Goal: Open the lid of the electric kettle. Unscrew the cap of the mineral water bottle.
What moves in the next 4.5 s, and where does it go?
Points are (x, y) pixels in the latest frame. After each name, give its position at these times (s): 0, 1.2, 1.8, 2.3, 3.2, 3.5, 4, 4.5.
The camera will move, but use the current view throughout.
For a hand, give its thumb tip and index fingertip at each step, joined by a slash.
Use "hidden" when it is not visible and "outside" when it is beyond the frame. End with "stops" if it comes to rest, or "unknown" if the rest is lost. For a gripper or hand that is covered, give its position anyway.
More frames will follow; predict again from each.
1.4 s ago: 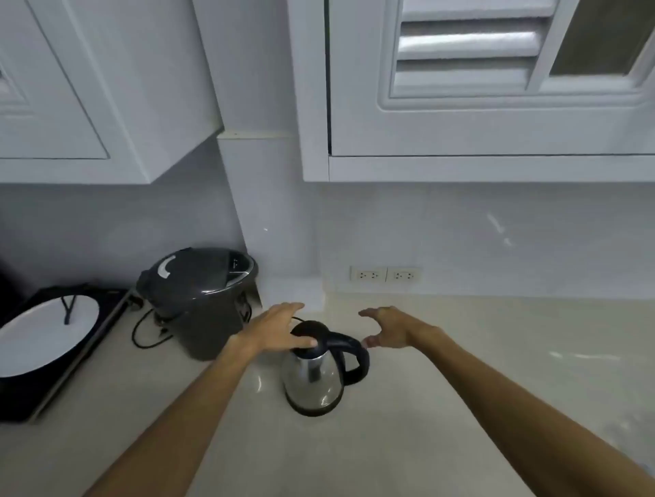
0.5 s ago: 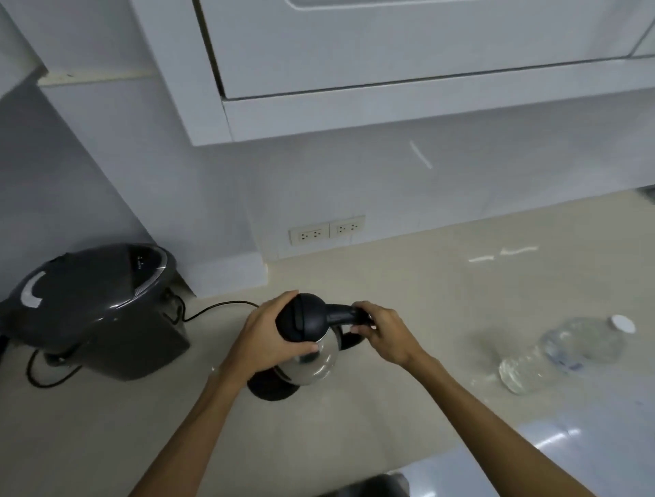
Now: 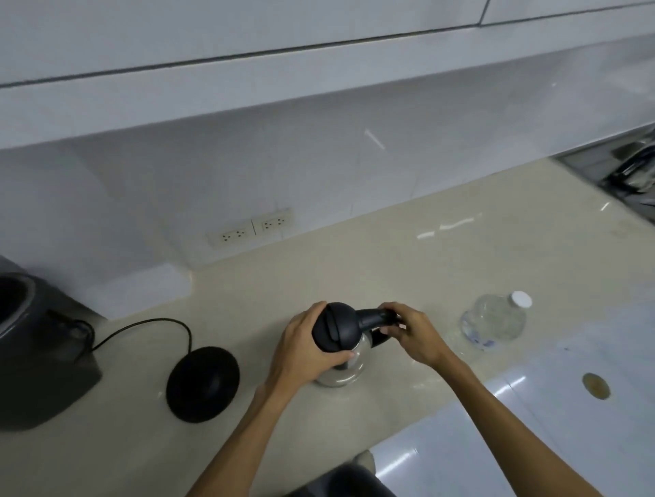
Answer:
clear plastic water bottle: (489, 325) (489, 325) (489, 325) (489, 325) (471, 330) stops
white bottle cap: (521, 299) (521, 299) (521, 299) (521, 299) (524, 299) (526, 303) (530, 310) (533, 316)
left hand: (353, 360)/(332, 309) (351, 354)/(330, 306) (351, 359)/(327, 306) (355, 356)/(327, 301) (514, 339)/(505, 305) (515, 336)/(505, 299) (519, 334)/(507, 297) (517, 337)/(501, 293)
right hand: (388, 329)/(381, 312) (337, 321)/(334, 302) (370, 292)/(363, 277) (410, 282)/(409, 263) (508, 298)/(543, 312) (519, 311)/(502, 293) (512, 299)/(510, 293) (534, 326)/(529, 307)

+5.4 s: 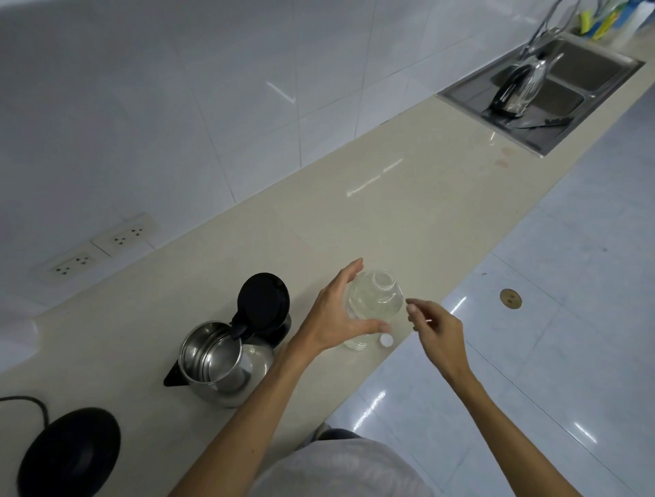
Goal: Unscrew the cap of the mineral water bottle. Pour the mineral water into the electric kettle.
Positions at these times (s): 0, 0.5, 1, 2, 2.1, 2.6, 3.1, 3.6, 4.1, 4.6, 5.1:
clear plastic water bottle: (372, 305) (370, 304) (342, 348) (268, 480) (272, 479) (278, 489) (280, 491) (279, 494) outside (282, 496) outside
left hand: (391, 330)/(361, 262) (373, 339)/(362, 303) (345, 395)/(332, 359) (250, 483)/(267, 474) (252, 480)/(267, 475) (257, 489)/(268, 486) (259, 491)/(269, 489) (253, 495)/(269, 491) outside/(272, 491) (256, 496)/(268, 496) outside
right hand: (412, 309)/(408, 304) (353, 326)/(382, 278) (317, 383)/(350, 321) (222, 430)/(245, 391) (226, 422)/(241, 397) (226, 418)/(241, 404) (226, 413)/(239, 406) (222, 416)/(243, 405) (221, 420)/(245, 408) (222, 418)/(245, 408) (221, 414)/(241, 406)

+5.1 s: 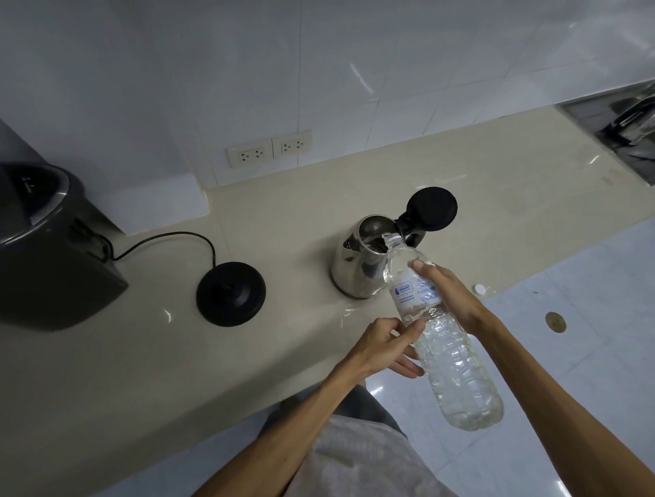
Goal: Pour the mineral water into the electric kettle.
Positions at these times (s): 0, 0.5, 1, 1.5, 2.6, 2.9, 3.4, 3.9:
clear plastic water bottle: (441, 332) (443, 330) (445, 330) (447, 331) (432, 309) (446, 275) (496, 237) (486, 237)
left hand: (423, 324)/(412, 340) (424, 320)/(414, 338) (425, 321)/(416, 338) (426, 321)/(418, 341) (436, 317)/(413, 318) (462, 295)/(432, 282) (487, 263)/(480, 242) (484, 258)/(478, 233)
right hand: (414, 263)/(406, 274) (415, 260)/(407, 274) (417, 261)/(408, 275) (416, 260)/(406, 276) (417, 252)/(406, 248) (452, 242)/(444, 220) (524, 238)/(523, 200) (512, 244)/(511, 203)

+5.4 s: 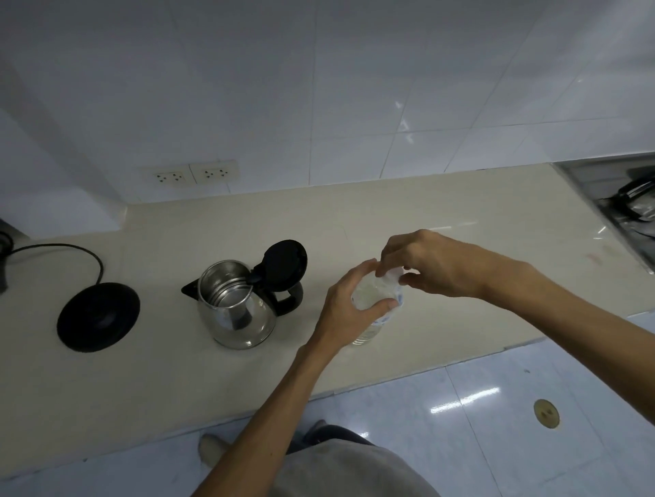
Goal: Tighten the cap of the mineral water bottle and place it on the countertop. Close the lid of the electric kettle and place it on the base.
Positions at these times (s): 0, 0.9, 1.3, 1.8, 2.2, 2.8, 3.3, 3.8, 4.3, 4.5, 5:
steel electric kettle with black lid and handle: (236, 302) (236, 302) (236, 302) (240, 302) (240, 303) (242, 304) (247, 304) (249, 304) (239, 302) (208, 295) (93, 289)
left hand: (391, 301)/(376, 264) (390, 298)/(372, 261) (290, 321)/(277, 289) (216, 309)/(197, 259) (225, 318)/(213, 266) (222, 316)/(211, 267) (222, 319)/(211, 269) (221, 318)/(211, 262) (207, 320)/(202, 268) (168, 313)/(161, 258) (25, 304)/(28, 250)
right hand: (403, 279)/(378, 274) (370, 271)/(398, 264) (339, 261)/(372, 247) (271, 252)/(293, 234) (205, 280)/(212, 247) (193, 274)/(216, 249) (209, 275)/(240, 257) (266, 251)/(272, 262) (267, 260)/(264, 271) (221, 244)/(228, 260) (85, 246)/(110, 252)

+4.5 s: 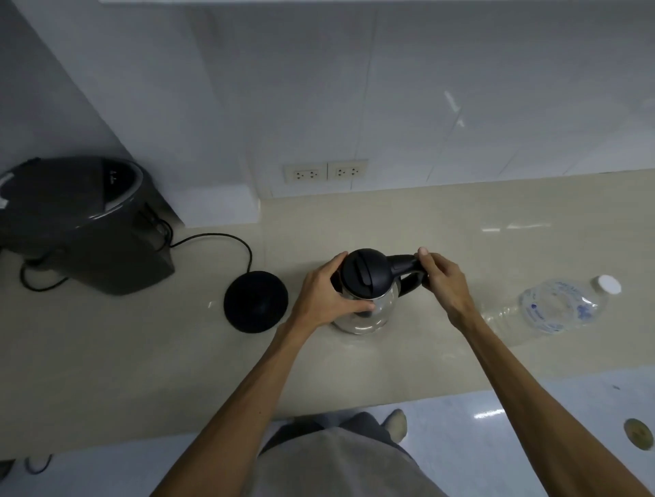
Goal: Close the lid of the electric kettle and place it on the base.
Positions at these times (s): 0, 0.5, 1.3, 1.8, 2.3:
steel electric kettle with black lid and handle: (365, 292) (262, 279) (250, 288) stops
left hand: (374, 309)/(351, 257) (253, 292)/(245, 244) (229, 299)/(232, 250) (232, 299)/(232, 248) (232, 301)/(233, 254)
right hand: (420, 248)/(410, 262) (301, 243)/(307, 249) (282, 260)/(295, 263) (281, 291)/(288, 258) (281, 296)/(290, 256)

